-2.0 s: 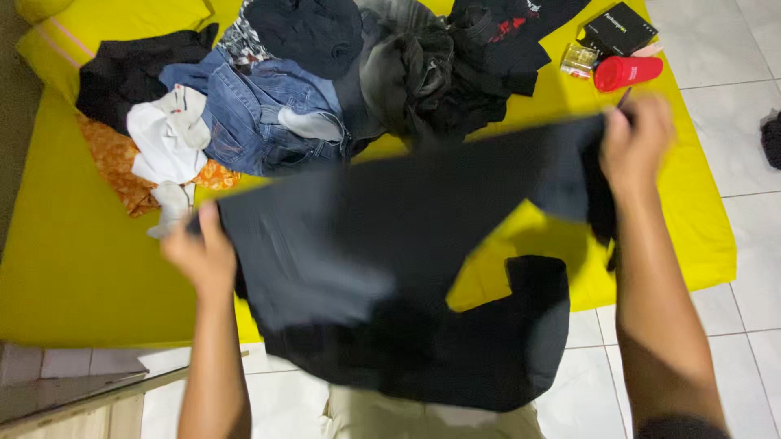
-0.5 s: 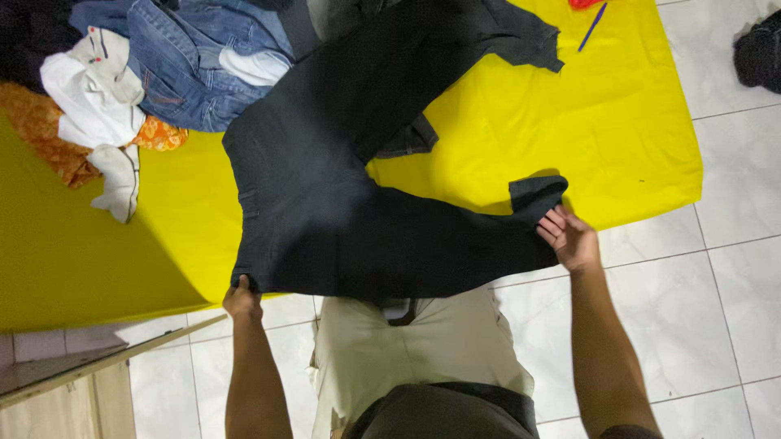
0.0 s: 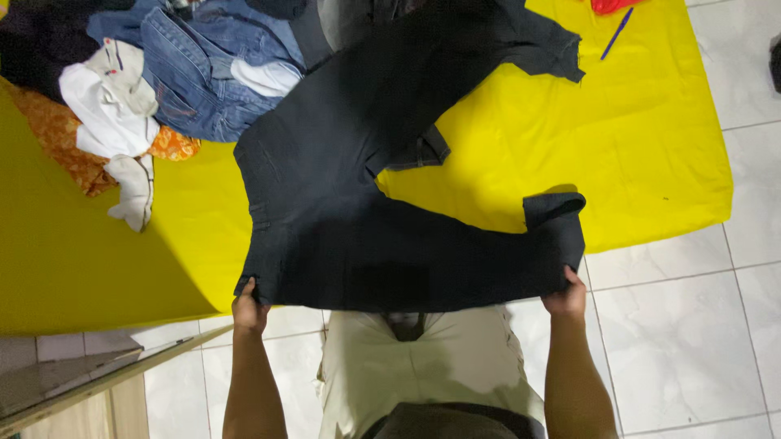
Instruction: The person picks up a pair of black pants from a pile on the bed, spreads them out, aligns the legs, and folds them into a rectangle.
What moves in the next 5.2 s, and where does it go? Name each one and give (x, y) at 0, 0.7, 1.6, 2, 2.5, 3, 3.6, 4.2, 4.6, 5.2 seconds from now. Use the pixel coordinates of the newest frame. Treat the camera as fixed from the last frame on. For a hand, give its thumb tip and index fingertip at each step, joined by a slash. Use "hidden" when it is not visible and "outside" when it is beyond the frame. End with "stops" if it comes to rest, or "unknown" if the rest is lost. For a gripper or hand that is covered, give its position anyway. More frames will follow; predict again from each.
black pants: (366, 213) outside (358, 197) (360, 201) (359, 198) (370, 211) (354, 211) (360, 186) (399, 182) (403, 215)
left hand: (251, 275)/(256, 269) outside (221, 275)/(229, 271) (228, 282)/(227, 282) (219, 284)/(220, 286) (277, 235)/(256, 226) (303, 220)/(265, 215) (310, 200)/(279, 192) (287, 145)/(318, 142) (324, 222)/(330, 222)
right hand: (568, 260)/(556, 246) outside (601, 220)/(598, 209) (618, 220)/(609, 208) (613, 228)/(611, 219) (570, 149)/(577, 139) (515, 96)/(525, 80) outside (663, 175)/(660, 175) (563, 237)/(553, 237)

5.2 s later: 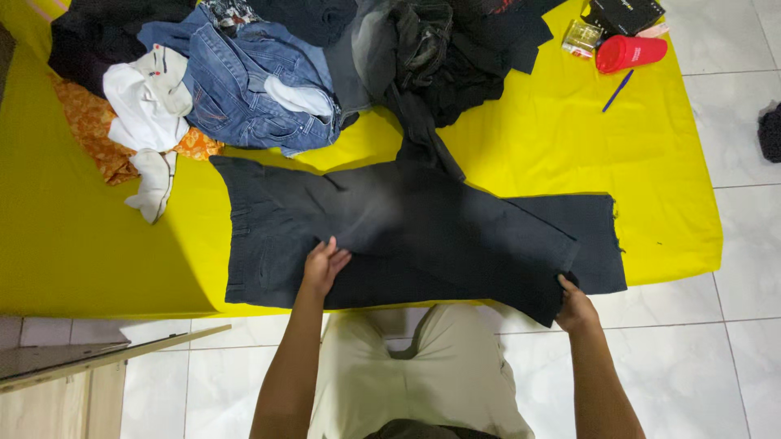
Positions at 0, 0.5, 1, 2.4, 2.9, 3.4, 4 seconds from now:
black pants: (409, 238) (396, 239) (389, 242) (396, 248) (392, 257) (384, 247) (377, 241)
left hand: (332, 238)/(338, 239) (251, 201)/(260, 207) (266, 182)/(269, 193) (226, 283)/(232, 276) (196, 291)/(207, 284) (228, 293)/(228, 279) (216, 253)/(241, 230)
right hand: (561, 272)/(551, 272) (564, 263)/(560, 263) (545, 263)/(538, 264) (590, 242)/(593, 249) (471, 251)/(473, 237) (256, 305)/(250, 266) (261, 307)/(254, 287)

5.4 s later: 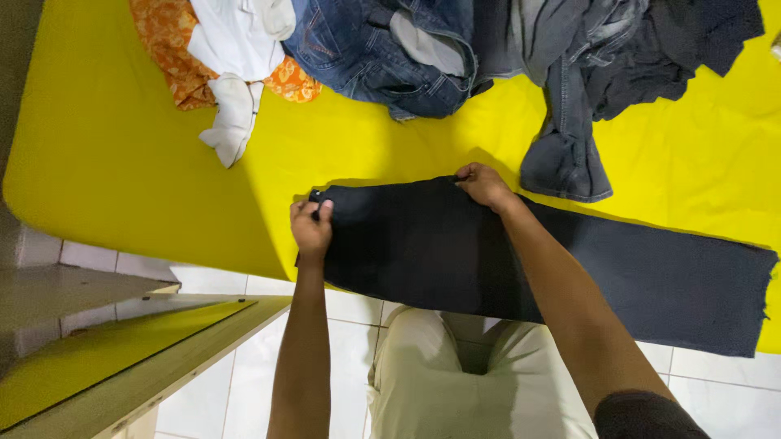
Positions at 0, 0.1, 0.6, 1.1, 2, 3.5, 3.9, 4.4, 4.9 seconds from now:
black pants: (512, 259) (507, 261) (506, 270) (504, 268) (524, 250) (520, 248) (522, 243) (511, 246) (519, 247)
left hand: (335, 208)/(319, 209) (322, 205)/(313, 210) (351, 212)/(336, 194) (344, 219)/(320, 205) (388, 301)/(377, 287) (482, 295)/(469, 281) (464, 279)/(454, 283) (393, 273)/(396, 278) (407, 276)/(409, 290)
right hand: (461, 179)/(462, 175) (468, 171)/(470, 169) (491, 202)/(491, 200) (523, 236)/(524, 233) (626, 360)/(628, 353) (674, 303)/(673, 305) (684, 301)/(688, 302) (701, 294)/(696, 291) (710, 283)/(694, 283)

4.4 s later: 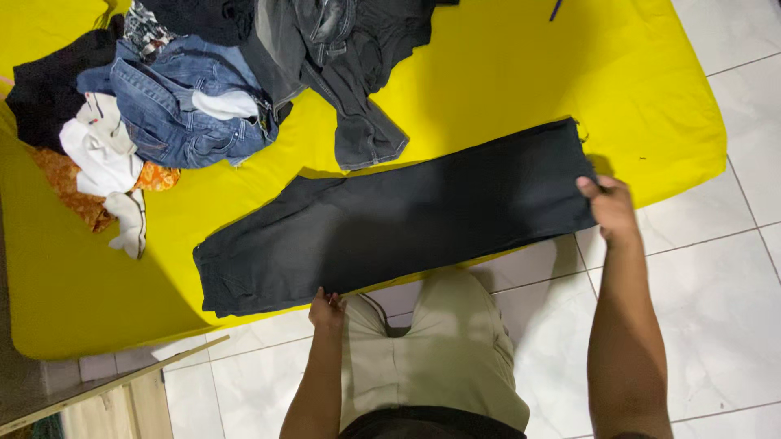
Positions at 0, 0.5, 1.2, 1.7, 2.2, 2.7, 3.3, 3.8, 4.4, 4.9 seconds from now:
black pants: (397, 223) (401, 221) (409, 234) (409, 232) (400, 227) (401, 232) (409, 232) (406, 234) (426, 239) (422, 241)
left hand: (319, 286)/(325, 289) (330, 284)/(336, 294) (345, 202)/(345, 192) (338, 187)/(337, 188) (421, 212)/(413, 184) (431, 200)/(408, 171) (372, 208)/(348, 184) (333, 204)/(325, 194) (331, 225)/(321, 210) (316, 193)/(305, 190)
right hand: (580, 183)/(587, 182) (578, 169)/(577, 176) (569, 138)/(577, 133) (580, 130)/(583, 130) (473, 204)/(474, 177) (481, 198)/(492, 167) (514, 168)/(544, 143) (457, 206)/(490, 183) (351, 244)/(360, 207) (348, 246)/(357, 208)

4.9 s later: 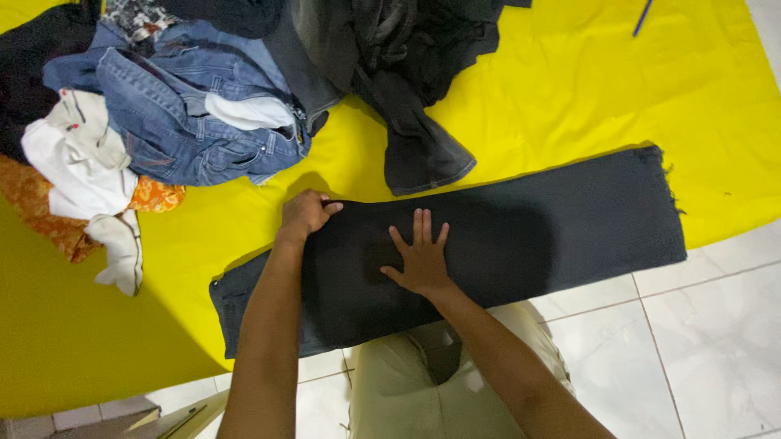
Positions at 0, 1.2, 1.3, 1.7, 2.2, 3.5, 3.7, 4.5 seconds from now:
black pants: (445, 252) (437, 228) (437, 228) (437, 228) (437, 228) (434, 235) (437, 240) (437, 229)
left hand: (342, 205)/(326, 199) (465, 301)/(458, 257) (466, 299)/(458, 256) (462, 303)/(452, 259) (461, 303)/(453, 258) (452, 310)/(446, 273) (457, 315)/(452, 279) (457, 306)/(458, 275)
right hand: (383, 270)/(393, 228) (606, 224)/(652, 199) (596, 222)/(642, 195) (517, 238)/(528, 200) (606, 182)/(635, 155) (644, 146)/(652, 151) (643, 142)/(649, 149) (687, 236)/(690, 248)

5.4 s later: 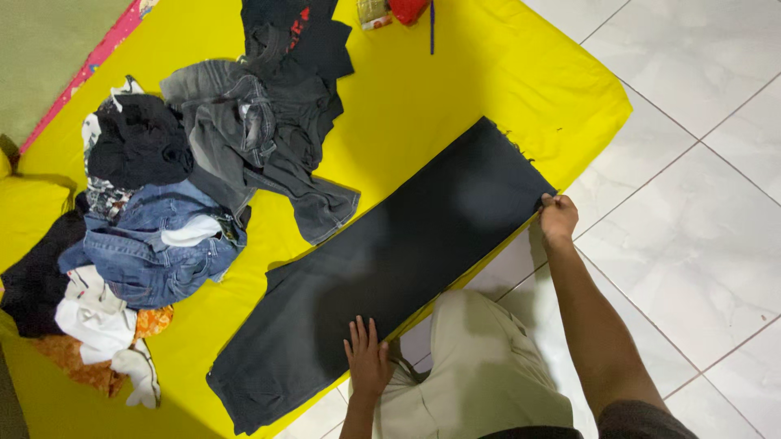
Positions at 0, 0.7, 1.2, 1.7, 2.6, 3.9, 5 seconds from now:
black pants: (388, 271) (382, 291) (382, 291) (382, 291) (382, 291) (382, 291) (378, 275)
left hand: (384, 340)/(370, 318) (411, 317)/(382, 292) (398, 307)/(379, 283) (369, 275)/(348, 253) (306, 360)/(279, 348) (280, 399)/(247, 411) (250, 423)/(249, 422)
right hand: (543, 193)/(544, 202) (422, 278)/(413, 253) (406, 275)/(401, 247) (468, 198)/(474, 162) (320, 367)/(310, 335) (332, 400)/(321, 366) (400, 351)/(387, 314)

